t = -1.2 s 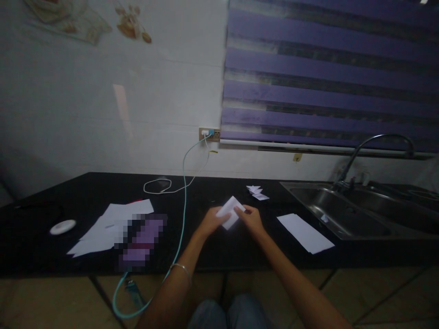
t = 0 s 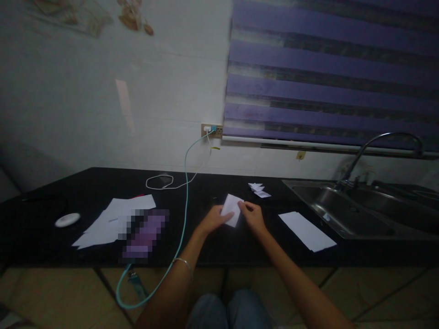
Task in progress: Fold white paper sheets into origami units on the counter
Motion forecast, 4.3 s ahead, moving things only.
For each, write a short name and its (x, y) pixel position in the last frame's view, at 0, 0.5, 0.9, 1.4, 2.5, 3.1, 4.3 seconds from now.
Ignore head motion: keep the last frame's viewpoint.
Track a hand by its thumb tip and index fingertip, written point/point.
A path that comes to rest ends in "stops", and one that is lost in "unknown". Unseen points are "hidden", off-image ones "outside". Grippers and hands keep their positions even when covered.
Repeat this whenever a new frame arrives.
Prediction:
left hand: (235, 214)/(235, 213) (234, 211)/(234, 209) (231, 209)/(233, 208) (229, 210)/(227, 213) (225, 201)/(226, 211) (225, 200)/(225, 206) (224, 208)/(226, 206)
right hand: (240, 203)/(240, 212) (236, 206)/(234, 209) (236, 208)/(234, 208) (237, 208)/(235, 208) (236, 210)/(234, 212) (236, 210)/(234, 211) (238, 208)/(235, 204)

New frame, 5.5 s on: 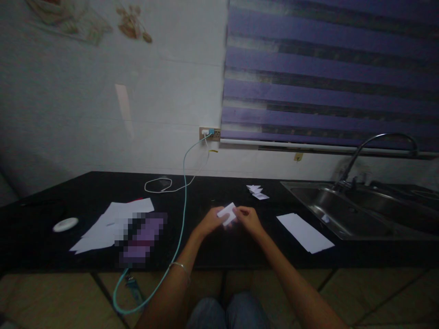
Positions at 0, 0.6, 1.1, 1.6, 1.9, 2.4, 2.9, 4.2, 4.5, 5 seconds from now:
folded white paper: (228, 214) (229, 222) (232, 222) (233, 218) (234, 213) (225, 215) (229, 223) (227, 223) (228, 223) (232, 223)
left hand: (231, 215)/(232, 216) (234, 223)/(232, 225) (231, 213)/(232, 225) (228, 210)/(226, 228) (232, 213)/(231, 222) (222, 203)/(222, 216) (229, 211)/(226, 215) (231, 215)/(233, 222) (231, 214)/(236, 219) (231, 213)/(236, 212)
right hand: (235, 210)/(233, 217) (231, 215)/(230, 216) (234, 210)/(232, 216) (236, 207)/(234, 214) (239, 204)/(235, 208) (232, 214)/(231, 217) (230, 217)/(235, 215) (232, 214)/(230, 213) stops

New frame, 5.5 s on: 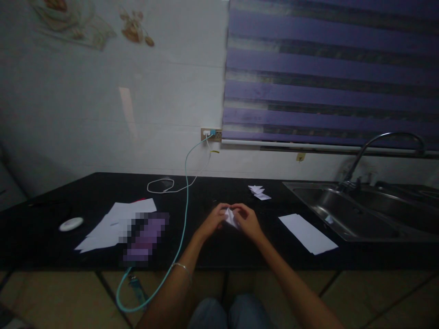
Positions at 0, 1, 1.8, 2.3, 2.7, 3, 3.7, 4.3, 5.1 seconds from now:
left hand: (230, 215)/(231, 209) (230, 210)/(228, 209) (230, 210)/(227, 213) (230, 210)/(228, 212) (230, 212)/(228, 209) (231, 214)/(228, 210) (226, 209)/(226, 206) (229, 214)/(231, 207) (228, 209)/(228, 218)

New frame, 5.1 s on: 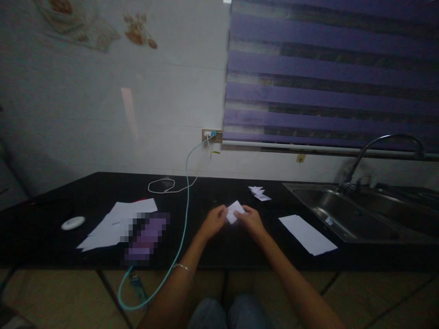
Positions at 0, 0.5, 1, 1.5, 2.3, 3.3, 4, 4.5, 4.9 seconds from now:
left hand: (229, 209)/(228, 218) (228, 208)/(229, 216) (227, 206)/(228, 211) (228, 209)/(227, 210) (225, 210)/(228, 207) (230, 211)/(234, 217) (230, 210)/(232, 220) (231, 210)/(232, 221) (233, 213)/(231, 226)
right hand: (235, 212)/(235, 210) (235, 211)/(235, 211) (237, 210)/(239, 219) (237, 209)/(235, 209) (235, 212)/(233, 207) (239, 213)/(233, 210) (236, 210)/(235, 207) (236, 211)/(236, 205) (233, 214)/(234, 212)

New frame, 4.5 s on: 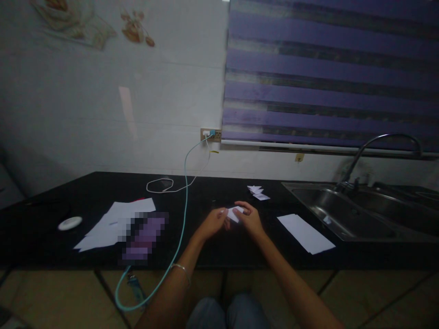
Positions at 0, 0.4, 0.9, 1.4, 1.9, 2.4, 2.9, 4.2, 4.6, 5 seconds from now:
left hand: (230, 210)/(231, 220) (231, 213)/(230, 225) (231, 212)/(230, 226) (232, 213)/(230, 226) (231, 212)/(230, 225) (231, 213)/(229, 224) (231, 214)/(229, 224) (225, 205)/(231, 209) (226, 207)/(229, 215) (227, 208)/(227, 217)
right hand: (234, 210)/(235, 204) (232, 213)/(232, 212) (233, 211)/(233, 210) (233, 212)/(234, 215) (235, 209)/(233, 215) (230, 215)/(231, 214) (230, 222)/(230, 218) (234, 211)/(232, 209) (234, 212)/(232, 210) (231, 215)/(230, 213)

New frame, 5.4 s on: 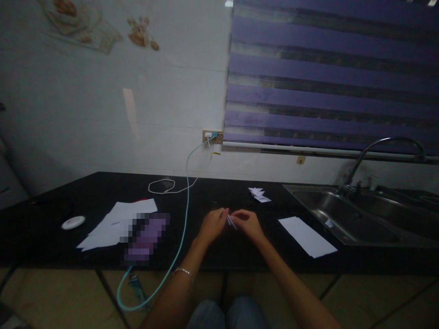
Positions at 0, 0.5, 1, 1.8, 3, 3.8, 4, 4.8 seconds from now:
folded white paper: (231, 220) (232, 219) (230, 227) (236, 221) (233, 215) (230, 213) (229, 210) (231, 199)
left hand: (228, 211)/(228, 219) (229, 209)/(229, 216) (230, 212)/(229, 221) (232, 216)/(231, 223) (228, 212)/(227, 220) (230, 211)/(226, 224) (230, 209)/(227, 220) (232, 200)/(228, 210)
right hand: (232, 218)/(232, 217) (234, 215)/(235, 213) (233, 217)/(233, 214) (232, 219)/(232, 215) (235, 214)/(233, 216) (233, 212)/(235, 220) (232, 209)/(234, 216) (233, 197)/(235, 203)

